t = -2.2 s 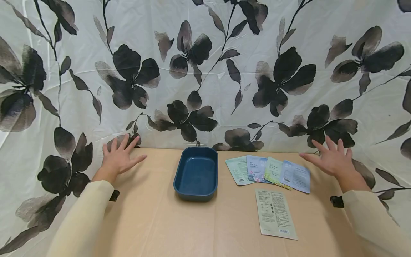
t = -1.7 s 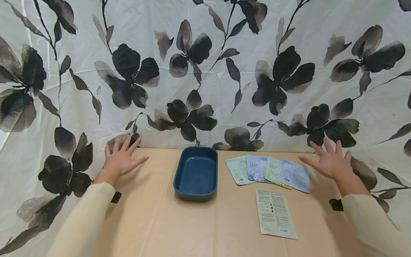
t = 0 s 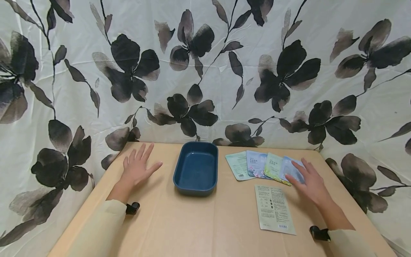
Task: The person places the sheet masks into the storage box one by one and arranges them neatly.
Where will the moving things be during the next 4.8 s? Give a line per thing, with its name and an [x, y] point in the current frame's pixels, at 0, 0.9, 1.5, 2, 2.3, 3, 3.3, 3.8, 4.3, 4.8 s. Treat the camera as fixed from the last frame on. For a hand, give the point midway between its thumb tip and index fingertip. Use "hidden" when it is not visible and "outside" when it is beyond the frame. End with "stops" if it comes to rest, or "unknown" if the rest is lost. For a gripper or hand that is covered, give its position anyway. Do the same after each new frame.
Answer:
left hand: [154, 154] [164, 159] [174, 164] [177, 168] stops
right hand: [290, 170] [287, 176] [277, 187] [277, 192] [276, 193] [276, 195] stops

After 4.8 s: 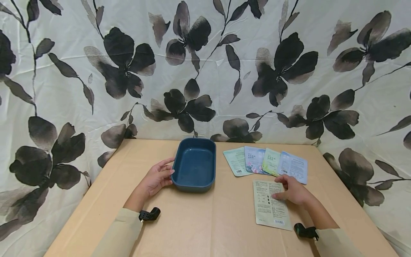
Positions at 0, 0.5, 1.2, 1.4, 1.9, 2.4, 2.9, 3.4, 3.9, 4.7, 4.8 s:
pale cream sheet mask packet: [272, 204] [271, 204] [271, 205] [271, 204] [267, 204] [264, 199] [258, 197] [253, 194] [246, 192] [238, 177] [236, 177]
right hand: [274, 190] [271, 189] [272, 190] [272, 189] [268, 188] [264, 182] [258, 180] [254, 178] [249, 175] [242, 161] [240, 161]

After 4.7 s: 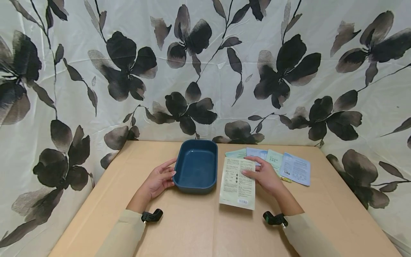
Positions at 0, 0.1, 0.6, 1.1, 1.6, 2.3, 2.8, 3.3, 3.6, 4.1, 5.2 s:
pale cream sheet mask packet: [238, 182] [236, 181] [227, 176] [217, 171] [207, 169] [198, 164] [195, 165] [194, 167] [195, 168] [197, 168] [195, 170]
right hand: [243, 166] [241, 165] [231, 159] [221, 155] [212, 153] [203, 149] [199, 149] [195, 153] [198, 154] [201, 154] [203, 157]

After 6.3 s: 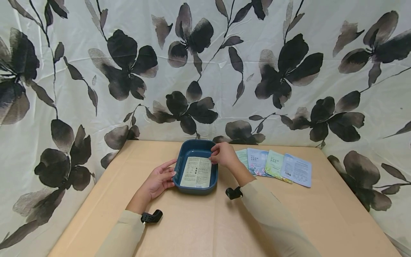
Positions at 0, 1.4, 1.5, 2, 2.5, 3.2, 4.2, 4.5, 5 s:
right hand: [209, 155] [234, 167] [237, 168] [250, 171] [264, 173] [284, 170] [301, 162] [305, 163] [307, 164]

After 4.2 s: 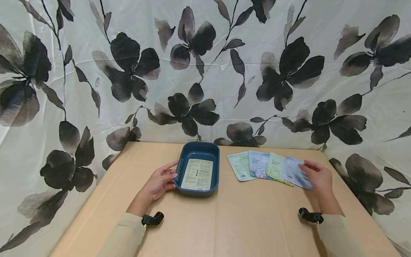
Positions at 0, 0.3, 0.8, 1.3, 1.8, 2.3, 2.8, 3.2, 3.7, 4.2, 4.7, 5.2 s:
right hand: [302, 163] [306, 164] [308, 166] [311, 167] [310, 168] [312, 170] [312, 170] [312, 170] [311, 171] [310, 172] [311, 170] [313, 168]

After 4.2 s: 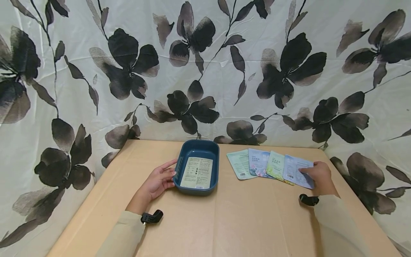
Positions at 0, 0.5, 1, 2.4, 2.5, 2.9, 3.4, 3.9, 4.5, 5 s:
light blue sheet mask packet: [299, 171] [299, 172] [299, 172] [295, 176] [295, 177] [293, 179] [288, 181] [282, 182] [269, 181] [259, 182]
right hand: [309, 169] [311, 166] [312, 165] [303, 166] [303, 166] [300, 169] [295, 169] [289, 170] [276, 168] [266, 169]

